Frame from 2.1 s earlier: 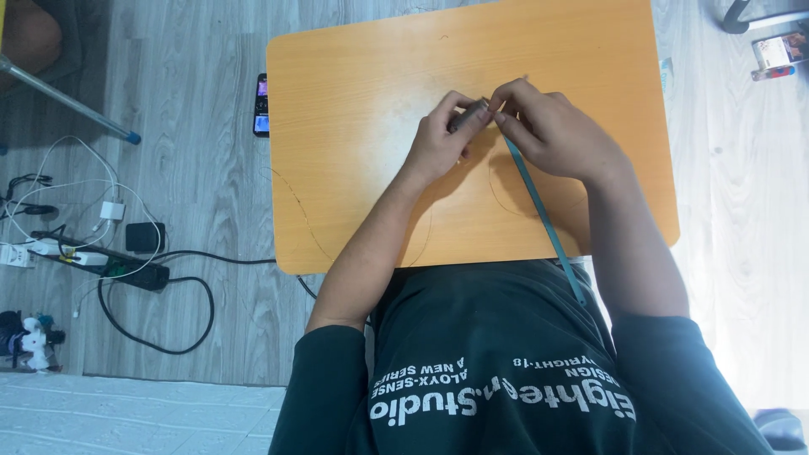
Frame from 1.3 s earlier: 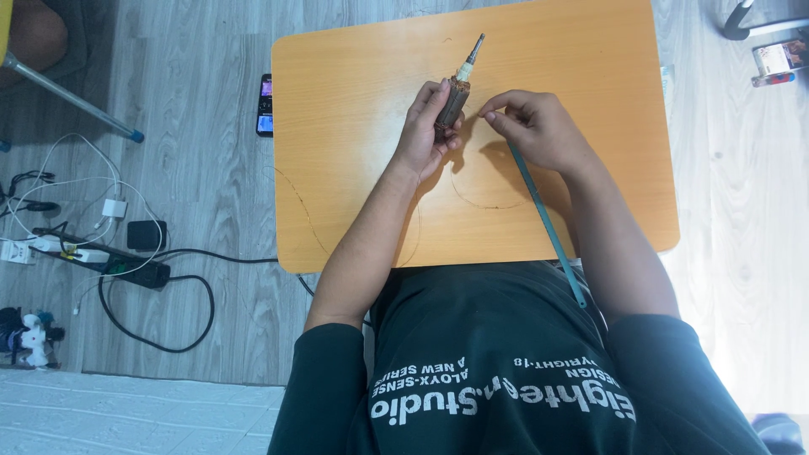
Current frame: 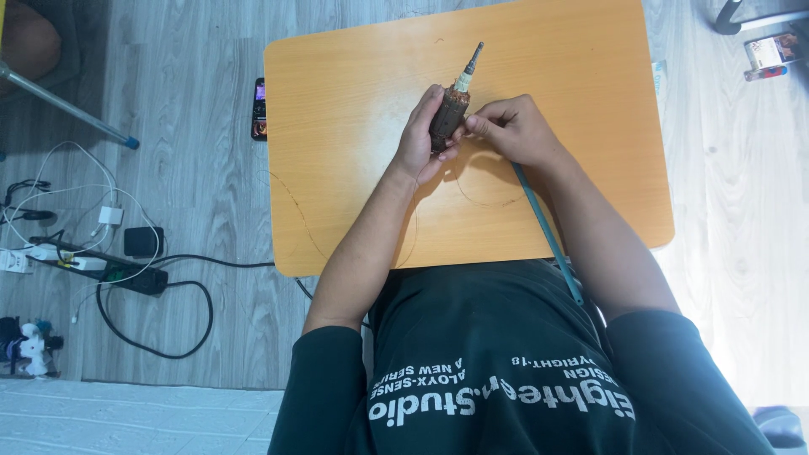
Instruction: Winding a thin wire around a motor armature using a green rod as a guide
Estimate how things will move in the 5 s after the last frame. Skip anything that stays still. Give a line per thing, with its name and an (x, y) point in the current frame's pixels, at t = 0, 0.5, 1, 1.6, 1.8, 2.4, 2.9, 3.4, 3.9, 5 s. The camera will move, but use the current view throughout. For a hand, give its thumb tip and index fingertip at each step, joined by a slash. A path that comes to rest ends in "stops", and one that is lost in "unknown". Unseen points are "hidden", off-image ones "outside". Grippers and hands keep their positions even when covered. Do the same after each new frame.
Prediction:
motor armature with metal shaft: (450, 112) (448, 108) (451, 111) (455, 116) (455, 114) (457, 115) (456, 115) (458, 112) (456, 126) (467, 128)
thin copper wire: (459, 177) (461, 173) (456, 166) (462, 167) (464, 168) (464, 169) (468, 172) (465, 175) (447, 186) (481, 153)
left hand: (444, 93)/(450, 104) (436, 86)/(445, 99) (443, 90)/(448, 101) (449, 95)/(451, 108) (449, 92)/(452, 107) (453, 91)/(457, 109) (452, 94)/(453, 108) (451, 89)/(458, 106) (450, 99)/(463, 117) (468, 107)/(470, 113)
right hand: (463, 121)/(460, 131) (469, 123)/(471, 127) (472, 114)/(465, 102) (467, 114)/(467, 118) (467, 115)/(467, 117) (464, 112)/(471, 114) (467, 112)/(465, 109) (466, 113)/(470, 115) (476, 119)/(479, 115) (488, 114)/(480, 119)

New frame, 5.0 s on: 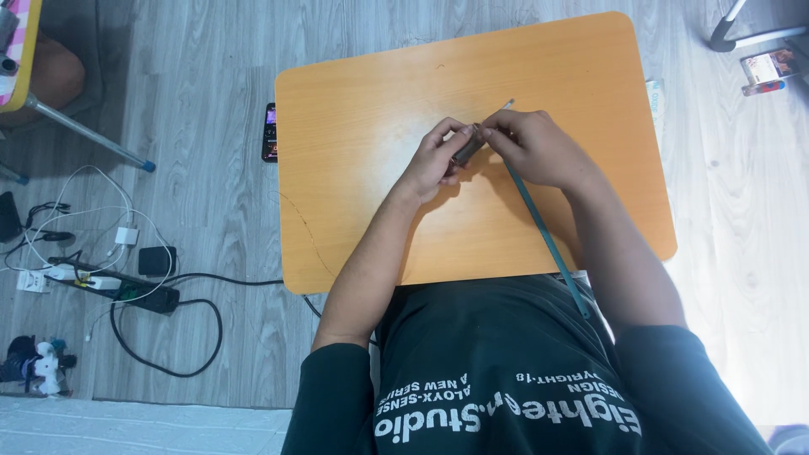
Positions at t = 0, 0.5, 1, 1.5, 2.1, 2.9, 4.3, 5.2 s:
motor armature with metal shaft: (469, 147) (453, 137) (459, 171) (477, 189) (458, 153) (436, 126) (445, 127) (444, 130)
thin copper wire: (482, 171) (464, 190) (416, 236) (489, 170) (428, 216) (458, 210) (454, 168) (462, 173)
left hand: (469, 127)/(471, 132) (447, 111)/(450, 126) (466, 146)/(463, 159) (490, 177)/(499, 175) (465, 136)/(470, 146) (425, 101)/(448, 117) (435, 108)/(448, 126) (429, 106)/(461, 128)
right hand: (488, 134)/(480, 138) (476, 136)/(476, 144) (485, 143)/(496, 156) (500, 157)/(500, 166) (516, 108)/(513, 104) (484, 139)/(470, 140) (462, 132)/(461, 125) (466, 134)/(489, 152)

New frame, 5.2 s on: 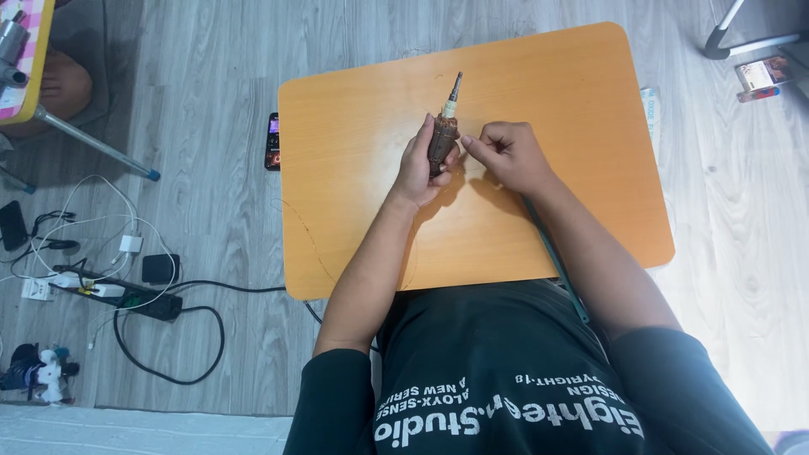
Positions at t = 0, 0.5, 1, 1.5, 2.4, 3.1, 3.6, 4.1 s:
motor armature with metal shaft: (442, 138) (453, 155) (470, 193) (473, 181) (446, 134) (452, 140) (445, 138) (440, 131)
thin copper wire: (461, 179) (418, 248) (425, 242) (431, 238) (429, 227) stops
left hand: (428, 115)/(459, 135) (447, 128)/(464, 147) (482, 189)/(475, 181) (489, 198)/(481, 171) (463, 129)/(453, 123) (456, 129)/(452, 131) (442, 116)/(442, 133) (434, 112)/(436, 128)
right hand: (464, 141)/(488, 158) (470, 154)/(481, 158) (479, 178)/(483, 185) (497, 164)/(483, 172) (484, 151)/(471, 155) (491, 139)/(483, 153) (471, 154)/(460, 162) (475, 145)/(480, 145)

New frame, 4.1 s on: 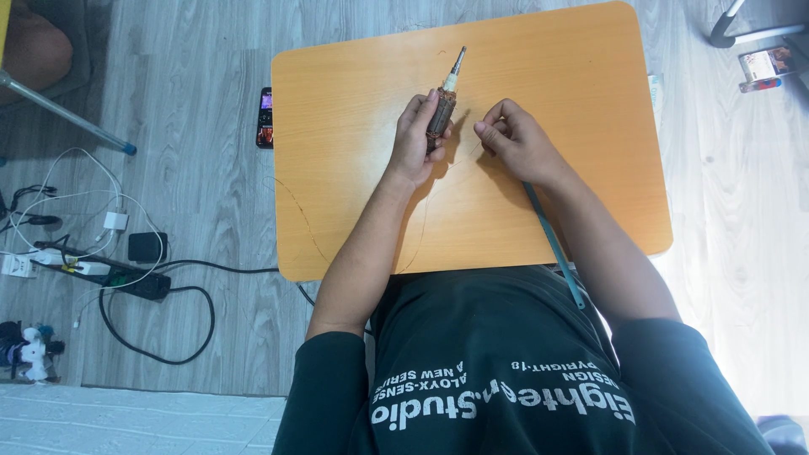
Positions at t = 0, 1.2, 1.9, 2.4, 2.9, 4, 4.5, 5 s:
thin copper wire: (426, 206) (423, 220) (421, 216) (423, 218) (423, 217) (467, 118) (426, 212) (424, 221)
left hand: (436, 90)/(437, 108) (435, 87)/(438, 106) (434, 87)/(437, 111) (436, 88)/(440, 112) (419, 87)/(441, 103) (430, 91)/(451, 108) (426, 87)/(437, 107) (441, 93)/(447, 111)
right hand: (477, 127)/(481, 128) (471, 119)/(458, 112) (472, 125)/(459, 117) (482, 118)/(481, 113) (480, 120)/(475, 116) (495, 113)/(493, 111) (480, 136)/(474, 117) (461, 129)/(462, 125)

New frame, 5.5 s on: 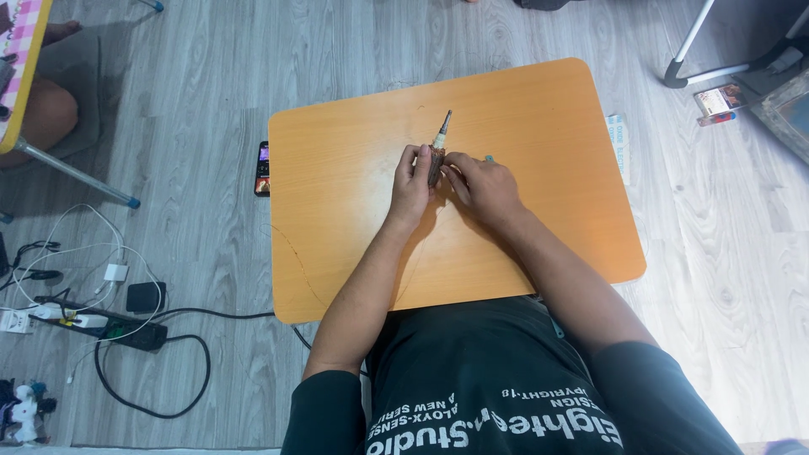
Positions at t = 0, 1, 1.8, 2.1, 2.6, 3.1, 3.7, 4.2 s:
thin copper wire: (412, 259) (422, 248) (425, 243) (424, 242) (434, 242) (429, 244) (437, 244) (449, 236)
left hand: (425, 144)/(432, 158) (428, 144)/(435, 163) (431, 151)/(444, 162) (430, 148)/(437, 162) (436, 150)/(454, 162) (439, 152)/(455, 167) (440, 148)/(451, 164) (432, 149)/(456, 160)
right hand: (449, 170)/(448, 163) (443, 164)/(446, 162) (446, 164)/(451, 156) (448, 164)/(449, 153) (457, 160)/(459, 151) (450, 162)/(452, 153) (460, 164)/(458, 161) (473, 156)/(471, 156)

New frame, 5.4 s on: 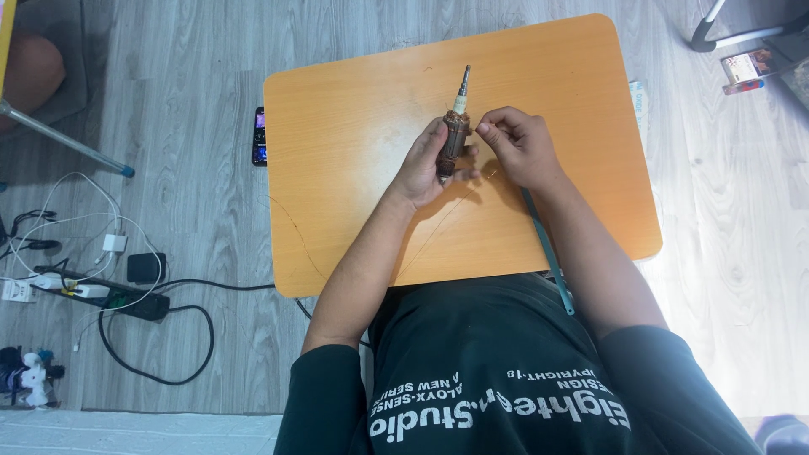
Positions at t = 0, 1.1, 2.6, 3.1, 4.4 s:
motor armature with metal shaft: (453, 135) (456, 130) (449, 139) (470, 178) (446, 137)
thin copper wire: (451, 212) (439, 210) (447, 217) (426, 242) (476, 204)
left hand: (447, 122)/(458, 124) (456, 125)/(464, 122) (449, 127)/(468, 145) (478, 177)/(486, 178) (456, 154)/(442, 133)
right hand: (479, 125)/(479, 129) (475, 122)/(474, 126) (473, 128)/(474, 131) (467, 137)/(471, 135) (470, 135)/(471, 135)

